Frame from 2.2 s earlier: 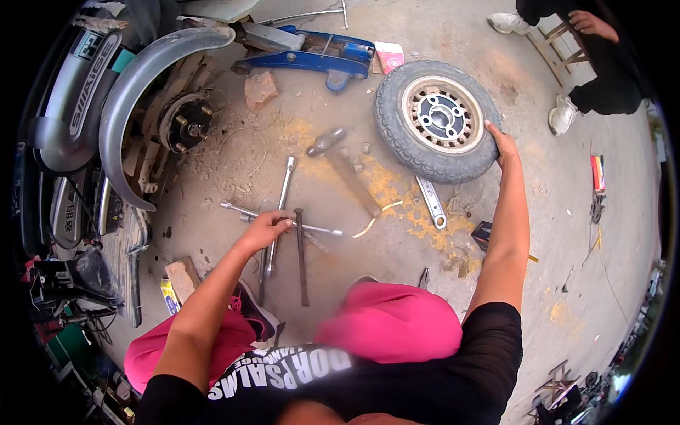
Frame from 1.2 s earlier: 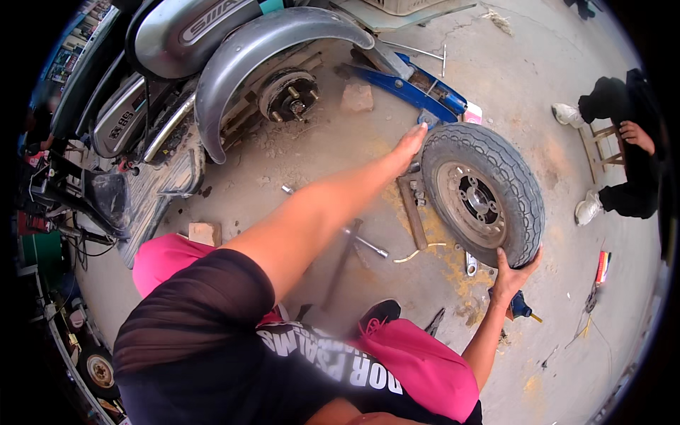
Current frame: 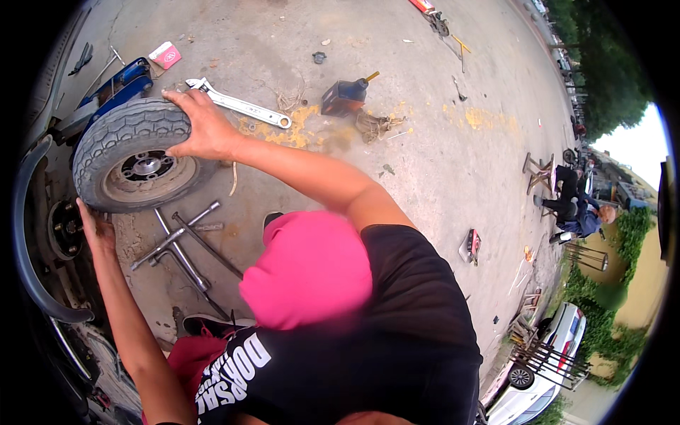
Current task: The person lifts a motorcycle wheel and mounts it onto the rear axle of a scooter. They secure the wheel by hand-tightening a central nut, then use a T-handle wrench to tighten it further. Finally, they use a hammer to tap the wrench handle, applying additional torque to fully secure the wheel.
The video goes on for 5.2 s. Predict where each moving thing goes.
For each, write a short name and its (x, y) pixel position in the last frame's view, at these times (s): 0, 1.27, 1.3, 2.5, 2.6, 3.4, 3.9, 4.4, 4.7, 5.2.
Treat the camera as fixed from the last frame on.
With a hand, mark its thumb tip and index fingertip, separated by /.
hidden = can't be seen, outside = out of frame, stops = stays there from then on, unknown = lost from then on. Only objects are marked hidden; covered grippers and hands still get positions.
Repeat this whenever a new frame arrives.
scooter wheel with tire: (143, 157) (129, 256) (130, 258) (74, 223) (72, 226) (67, 237) (67, 240) (66, 240) (68, 236) (67, 233)
left hand: (83, 191)/(96, 182) (107, 310)/(113, 297) (109, 311)/(114, 298) (91, 303)/(87, 290) (90, 304)/(85, 292) (94, 316)/(88, 295) (91, 311)/(91, 287) (95, 314)/(111, 284) (90, 312)/(108, 282) (98, 240)/(93, 227)
right hand: (182, 152)/(180, 90) (144, 185)/(151, 183) (141, 187)/(150, 185) (86, 172)/(83, 132) (82, 172)/(80, 130) (67, 189)/(59, 142) (62, 192)/(55, 146) (51, 185)/(58, 153) (51, 179)/(59, 155) (207, 123)/(197, 119)

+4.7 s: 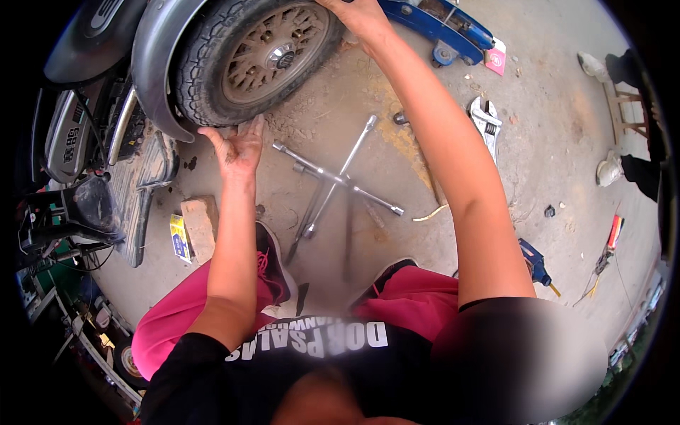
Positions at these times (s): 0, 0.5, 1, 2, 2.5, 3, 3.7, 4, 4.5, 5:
metal lug nut: (446, 124) (446, 124) (455, 115) (313, 40) stops
left hand: (196, 131)/(238, 116) (306, 116)/(309, 92) (200, 43)/outside (195, 4)/outside stops
right hand: outside (463, 138)/(459, 121) (447, 115)/(453, 110) (306, 50)/(319, 40) (307, 46)/(319, 38) (316, 29)/(317, 39) (307, 44)/(320, 36) (311, 40)/(320, 43) (314, 36)/(318, 45) (319, 34)/(319, 43)

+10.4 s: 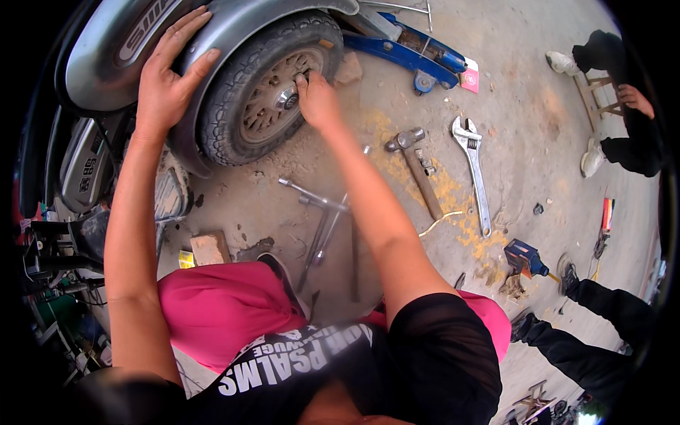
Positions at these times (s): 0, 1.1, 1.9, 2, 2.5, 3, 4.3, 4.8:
metal lug nut: (419, 153) (419, 153) (419, 153) (419, 153) (421, 152) (424, 151) (259, 118) (258, 118)
left hand: (214, 50)/(212, 12) (214, 48)/(210, 12) (210, 48)/(207, 13) (207, 48)/(205, 14) (209, 43)/(208, 9) (212, 43)/(212, 9) (226, 50)/(216, 12) (228, 47)/(217, 10)
right hand: (304, 73)/(309, 80) (301, 72)/(302, 86) (298, 75)/(306, 86) (297, 75)/(304, 84) (404, 130)/(410, 132) (427, 160)/(429, 148) (277, 112)/(277, 115) (288, 100)/(276, 123)

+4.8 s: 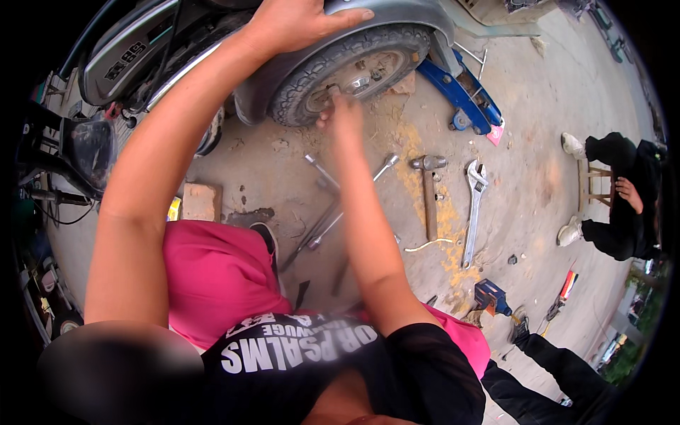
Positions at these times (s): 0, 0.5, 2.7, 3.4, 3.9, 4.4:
right hand: (350, 86)/(328, 102) (343, 88)/(323, 106) (344, 86)/(327, 102) (341, 86)/(322, 102) (340, 87)/(319, 103) (329, 88)/(313, 103)

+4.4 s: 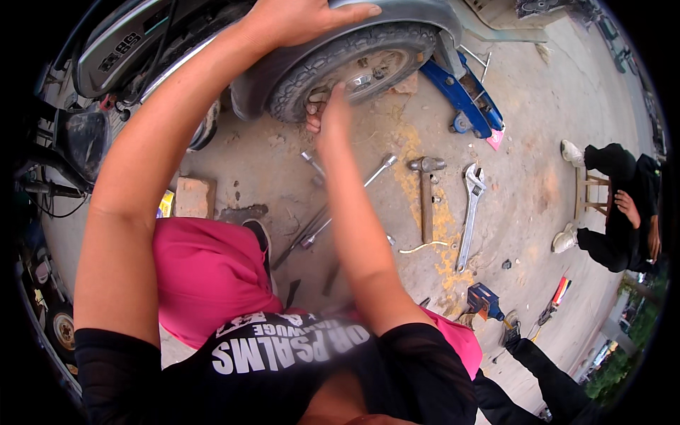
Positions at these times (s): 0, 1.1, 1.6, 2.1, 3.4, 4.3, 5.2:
metal lug nut: (328, 90) (353, 89) (347, 89) (352, 88) (357, 94) hidden hidden
metal lug nut: (437, 200) (437, 200) (437, 200) (437, 200) (442, 181) (372, 70) (378, 70)
left hand: (369, 13)/outside (354, 5)/outside (369, 9)/outside unknown
right hand: (336, 84)/(318, 99) (338, 84)/(328, 92) (339, 84)/(323, 90) (339, 85)/(327, 92) (432, 179)/(438, 172) (363, 72)/(375, 75) (360, 79)/(371, 74)

